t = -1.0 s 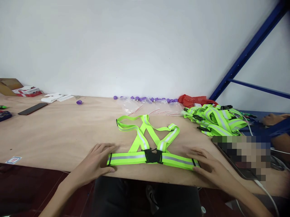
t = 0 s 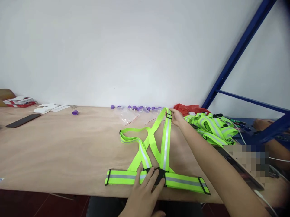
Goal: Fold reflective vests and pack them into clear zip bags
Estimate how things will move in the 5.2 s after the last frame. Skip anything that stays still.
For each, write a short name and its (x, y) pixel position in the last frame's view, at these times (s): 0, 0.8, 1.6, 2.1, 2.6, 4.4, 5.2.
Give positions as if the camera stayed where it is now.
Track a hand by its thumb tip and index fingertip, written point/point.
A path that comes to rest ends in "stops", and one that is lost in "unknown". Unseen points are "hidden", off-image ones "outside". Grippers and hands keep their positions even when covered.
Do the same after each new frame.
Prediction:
neon green reflective vest: (153, 162) (155, 162) (151, 162) (150, 155) (149, 157) (150, 160) (150, 160)
left hand: (166, 212)/(166, 180) (161, 183)/(163, 167) (126, 135)/(122, 135) (134, 108)/(134, 103) unknown
right hand: (168, 109)/(165, 110) (160, 117)/(161, 112) (145, 154)/(143, 151) (145, 151)/(144, 147) (145, 151)/(145, 147) (217, 160)/(228, 148) (217, 158)/(231, 146)

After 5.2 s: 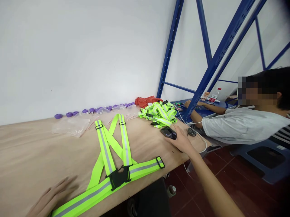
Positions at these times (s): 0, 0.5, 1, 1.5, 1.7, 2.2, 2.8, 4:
neon green reflective vest: (115, 163) (116, 166) (115, 165) (117, 157) (117, 157) (117, 158) (118, 154) (119, 160)
right hand: (166, 137)/(173, 124) (108, 205)/(105, 188) (112, 202)/(109, 186) (114, 206)/(110, 185) (136, 196)/(132, 192) (158, 166)/(154, 154) (104, 194)/(97, 181) (133, 196)/(124, 181)

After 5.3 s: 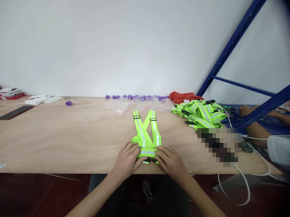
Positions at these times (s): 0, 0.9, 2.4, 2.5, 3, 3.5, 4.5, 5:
neon green reflective vest: (147, 140) (149, 146) (151, 160) (150, 162) (152, 147) (153, 148) (159, 150) (159, 151)
left hand: (146, 157)/(141, 153) (143, 147)/(141, 147) (145, 177)/(146, 159) (142, 171)/(145, 161) (145, 139)/(139, 132) (150, 143)/(148, 136) (157, 152)/(161, 143) (157, 153)/(161, 143)
right hand: (156, 157)/(154, 154) (156, 150)/(155, 145) (161, 174)/(158, 160) (163, 173)/(160, 161) (160, 144)/(164, 134) (159, 144)/(156, 142) (198, 138)/(213, 129) (202, 139)/(215, 129)

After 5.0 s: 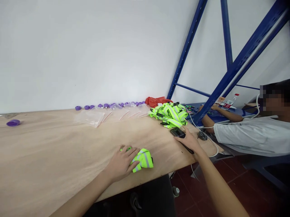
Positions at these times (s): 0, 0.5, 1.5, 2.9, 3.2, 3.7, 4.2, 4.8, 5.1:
neon green reflective vest: (140, 159) (140, 160) (141, 159) (152, 154) (157, 146) (162, 146) (163, 149) (150, 151) (149, 152)
clear zip bag: (132, 113) (132, 113) (132, 113) (132, 113) (132, 113) (138, 110) (138, 120) (125, 132) (124, 138)
left hand: (138, 161)/(142, 150) (141, 179)/(142, 150) (141, 170)/(139, 154) (155, 162)/(160, 143) (153, 143)/(153, 129) (135, 110)/(136, 107) (133, 124)/(138, 120) (129, 144)/(138, 131) (133, 154)/(144, 143)
right hand: (175, 136)/(183, 126) (175, 136)/(182, 127) (135, 161)/(134, 148) (147, 145)/(144, 140) (156, 141)/(155, 140) (162, 141)/(162, 141) (164, 145)/(162, 142) (148, 147)/(149, 144) (146, 147)/(144, 142)

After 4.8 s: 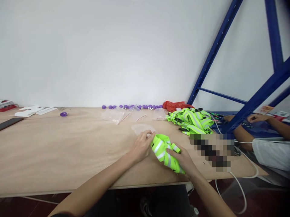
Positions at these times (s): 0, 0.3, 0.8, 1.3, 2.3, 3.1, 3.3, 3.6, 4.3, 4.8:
neon green reflective vest: (167, 153) (166, 154) (161, 152) (162, 154) (151, 152) (144, 142) (145, 140) (142, 136) (142, 134) (137, 135)
clear zip bag: (143, 131) (141, 137) (142, 132) (141, 129) (141, 143) (141, 139) (144, 140) (142, 136) (144, 136) (139, 137)
left hand: (146, 143)/(156, 132) (150, 153)/(162, 145) (134, 140)/(141, 142) (153, 147)/(149, 133) (158, 154)/(154, 148) (156, 150)/(152, 147) (160, 152)/(155, 146) (154, 145)/(149, 139) (155, 144)/(150, 139) (152, 145)/(148, 141)
right hand: (166, 148)/(166, 146) (164, 148)/(161, 144) (162, 147)/(160, 145) (164, 149)/(161, 146) (153, 149)/(155, 149) (156, 150)/(156, 145) (156, 147)/(155, 144) (153, 156)/(150, 142) (152, 147)/(151, 149) (147, 145)/(148, 140)

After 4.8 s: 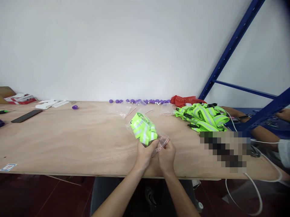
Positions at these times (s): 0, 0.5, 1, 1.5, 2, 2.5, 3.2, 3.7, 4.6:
neon green reflective vest: (144, 129) (144, 131) (150, 140) (146, 140) (144, 139) (145, 142) (145, 147) (146, 148) (146, 144)
clear zip bag: (146, 131) (145, 135) (150, 138) (146, 140) (144, 138) (145, 143) (145, 147) (146, 149) (146, 143)
left hand: (159, 140)/(155, 136) (152, 140)/(149, 134) (133, 123)/(137, 127) (141, 122)/(143, 126) (137, 120)/(139, 125) (140, 122)/(140, 127) (145, 125)/(143, 130) (147, 128)/(146, 130) (146, 127)/(144, 128)
right hand: (154, 140)/(155, 135) (164, 147)/(164, 136) (154, 128)/(151, 129) (153, 123)/(152, 127) (153, 123)/(153, 126) (151, 125)/(151, 128) (148, 128)/(148, 132) (147, 129)/(148, 132) (147, 130)/(147, 130)

